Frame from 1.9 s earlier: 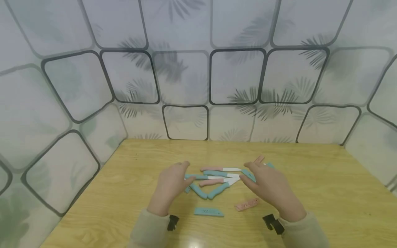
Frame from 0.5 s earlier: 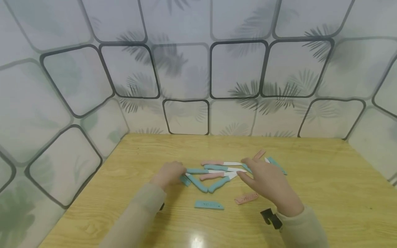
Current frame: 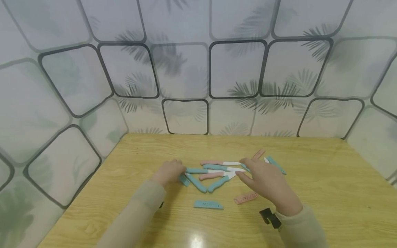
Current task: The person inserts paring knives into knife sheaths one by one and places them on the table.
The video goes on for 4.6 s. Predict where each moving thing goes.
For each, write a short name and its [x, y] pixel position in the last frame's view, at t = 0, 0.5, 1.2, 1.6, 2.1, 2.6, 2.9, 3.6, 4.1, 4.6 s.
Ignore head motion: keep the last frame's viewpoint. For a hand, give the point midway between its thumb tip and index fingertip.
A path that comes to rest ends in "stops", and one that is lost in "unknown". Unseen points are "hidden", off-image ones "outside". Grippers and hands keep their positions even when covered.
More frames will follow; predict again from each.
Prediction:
blue knife sheath: [183, 179] [182, 178] [185, 170] [187, 160] [187, 158] [186, 157] [185, 157] stops
left hand: [182, 178] [180, 179] [184, 170] [187, 158] [185, 156] [186, 154] stops
right hand: [238, 168] [237, 168] [238, 168] [238, 168] [237, 168] [233, 171] [229, 173] [207, 184] [198, 187] [198, 185]

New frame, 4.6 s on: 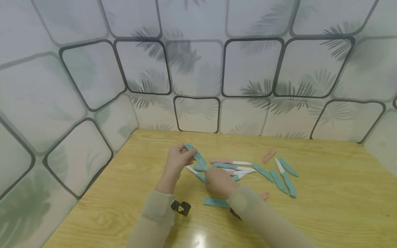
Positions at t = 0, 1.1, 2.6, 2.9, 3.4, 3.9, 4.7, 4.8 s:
blue knife sheath: [196, 155] [195, 154] [186, 144] [187, 144] [189, 146] [193, 146] [200, 150] [201, 150]
blue-handled paring knife: [200, 176] [220, 157] [221, 159] stops
left hand: [195, 150] [195, 150] [183, 141] [185, 141] [187, 141] [192, 143] [199, 146] [200, 147]
right hand: [208, 183] [230, 161] [236, 165] stops

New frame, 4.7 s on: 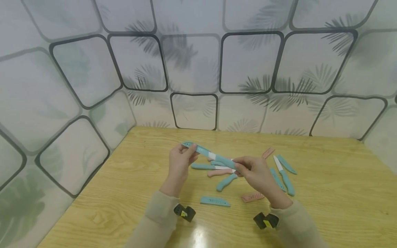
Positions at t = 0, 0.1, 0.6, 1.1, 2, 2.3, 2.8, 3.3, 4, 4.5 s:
blue knife sheath: [197, 148] [198, 149] [201, 150] [201, 151] [199, 150] [200, 148] [201, 147] [199, 146] [188, 144] [187, 154]
blue-handled paring knife: [218, 159] [218, 159] [218, 159] [219, 159] [216, 162] [216, 162] [219, 162] [217, 161] [191, 160] [186, 171]
left hand: [196, 145] [197, 145] [200, 147] [201, 147] [199, 146] [205, 149] [219, 159] [215, 157] [193, 158] [186, 169]
right hand: [233, 164] [233, 164] [233, 165] [233, 164] [226, 170] stops

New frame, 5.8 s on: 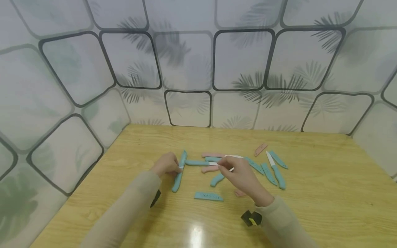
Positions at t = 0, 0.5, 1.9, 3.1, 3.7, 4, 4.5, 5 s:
blue knife sheath: [209, 196] [209, 196] [210, 198] [211, 191] [206, 158] [203, 153] [200, 146] [200, 145]
left hand: [180, 170] [180, 167] [213, 199] [214, 189] [207, 153] [204, 148] [201, 143] [200, 140]
right hand: [217, 167] [218, 166] [220, 164] [220, 164] [222, 162] [223, 162] [223, 162] [226, 160]

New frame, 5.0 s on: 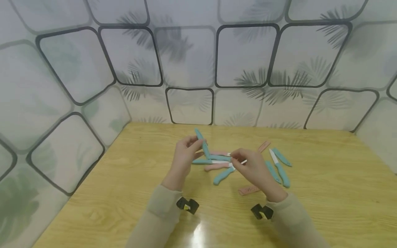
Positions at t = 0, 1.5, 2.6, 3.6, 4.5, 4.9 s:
blue knife sheath: [203, 144] [203, 143] [200, 143] [196, 141] [188, 134] [190, 134]
blue-handled paring knife: [228, 172] [233, 169] [234, 152] [227, 141] [223, 145] [223, 146]
left hand: [203, 139] [201, 139] [198, 138] [193, 135] [185, 133] [187, 133]
right hand: [230, 158] [220, 181] [238, 150] [240, 148] [237, 151] [237, 151]

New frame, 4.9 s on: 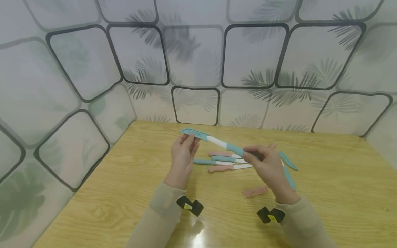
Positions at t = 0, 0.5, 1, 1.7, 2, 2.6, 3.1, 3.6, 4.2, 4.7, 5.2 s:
blue knife sheath: [195, 134] [199, 136] [209, 139] [210, 135] [208, 137] [209, 147] [203, 173] [201, 176] [197, 169] [195, 167] [197, 164]
blue-handled paring knife: [230, 147] [229, 148] [227, 148] [227, 145] [222, 150] [219, 162] [212, 184] [207, 190] [199, 184] [195, 181] [195, 179]
left hand: [193, 133] [198, 135] [208, 138] [208, 135] [206, 136] [206, 144] stops
right hand: [243, 152] [242, 154] [240, 154] [239, 152] [231, 159] [222, 170] [214, 188] [204, 194] [197, 188] [193, 184] [193, 182]

